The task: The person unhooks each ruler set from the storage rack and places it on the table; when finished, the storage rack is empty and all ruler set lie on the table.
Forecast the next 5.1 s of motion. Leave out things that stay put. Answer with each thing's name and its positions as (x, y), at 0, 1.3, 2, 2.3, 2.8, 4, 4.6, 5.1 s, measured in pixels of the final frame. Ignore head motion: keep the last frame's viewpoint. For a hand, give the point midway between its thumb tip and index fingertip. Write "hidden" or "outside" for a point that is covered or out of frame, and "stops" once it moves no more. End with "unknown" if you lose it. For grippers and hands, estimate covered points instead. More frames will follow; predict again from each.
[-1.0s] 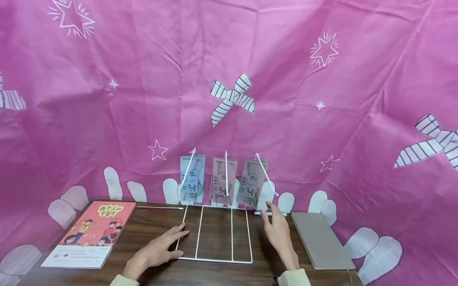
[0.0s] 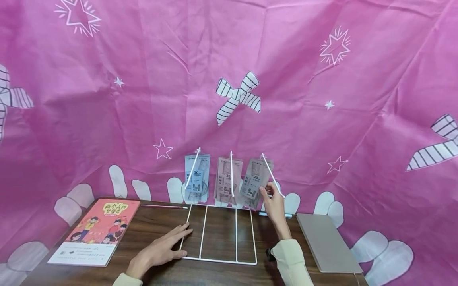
gray packaged ruler set: (255, 184) (263, 207) (267, 219) (271, 224) (275, 230) (280, 238) (288, 236) (275, 242)
right hand: (267, 189) (278, 209) (282, 221) (285, 227) (289, 233) (297, 241) (303, 240) (289, 240)

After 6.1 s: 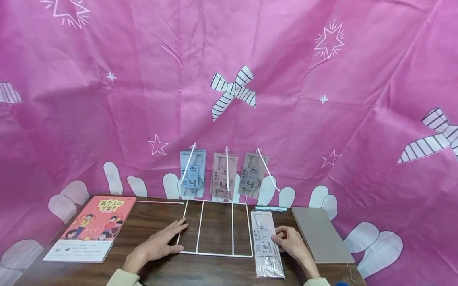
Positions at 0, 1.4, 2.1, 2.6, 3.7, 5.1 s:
gray packaged ruler set: (266, 243) (258, 237) stops
gray packaged ruler set: (253, 175) (253, 174) (253, 179) (254, 184) (258, 196) (264, 217)
right hand: (278, 239) (263, 185) (264, 188) (267, 195) (272, 209) (281, 232)

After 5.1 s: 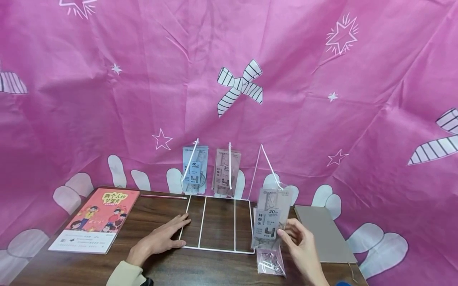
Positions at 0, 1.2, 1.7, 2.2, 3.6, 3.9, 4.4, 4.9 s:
gray packaged ruler set: (271, 218) (285, 217) (291, 219) (293, 233) stops
right hand: (284, 231) (299, 236) (307, 232) (307, 240) (288, 223) (262, 198) (239, 176) (235, 171)

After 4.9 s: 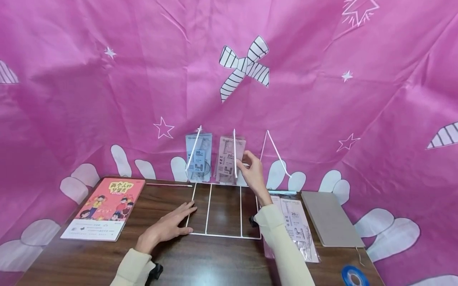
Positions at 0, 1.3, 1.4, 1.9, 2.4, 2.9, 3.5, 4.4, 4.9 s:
pink packaged ruler set: (230, 160) (235, 178) (236, 179) (238, 185) (240, 192) (242, 197) (244, 204) (245, 212) (224, 245)
right hand: (241, 159) (247, 172) (247, 174) (249, 180) (251, 188) (254, 193) (256, 198) (256, 208) (224, 237)

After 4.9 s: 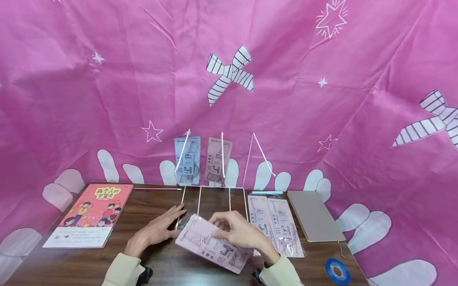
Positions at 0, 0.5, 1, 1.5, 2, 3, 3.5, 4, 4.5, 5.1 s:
pink packaged ruler set: (213, 244) (204, 261) (194, 265) stops
pink packaged ruler set: (218, 160) (218, 160) (218, 160) (218, 160) (218, 160) (217, 159) (218, 158) (218, 163) (219, 169) (220, 177)
right hand: (213, 236) (195, 255) (187, 258) (187, 250) (213, 196) (225, 167) (224, 167) (224, 170) (224, 177) (226, 187)

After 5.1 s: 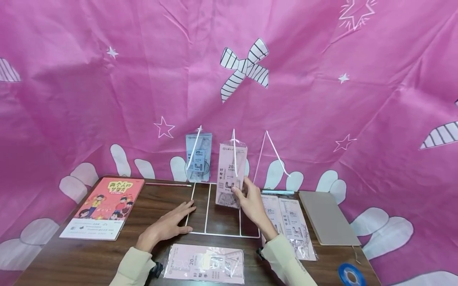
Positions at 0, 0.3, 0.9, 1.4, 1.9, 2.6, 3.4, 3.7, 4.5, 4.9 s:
pink packaged ruler set: (231, 176) (232, 181) (234, 190) (236, 198) (239, 205) (240, 214) (242, 217) (251, 214) (271, 244) (278, 272)
right hand: (236, 186) (238, 191) (241, 201) (244, 209) (247, 215) (248, 226) (251, 230) (260, 227) (287, 253) (290, 272)

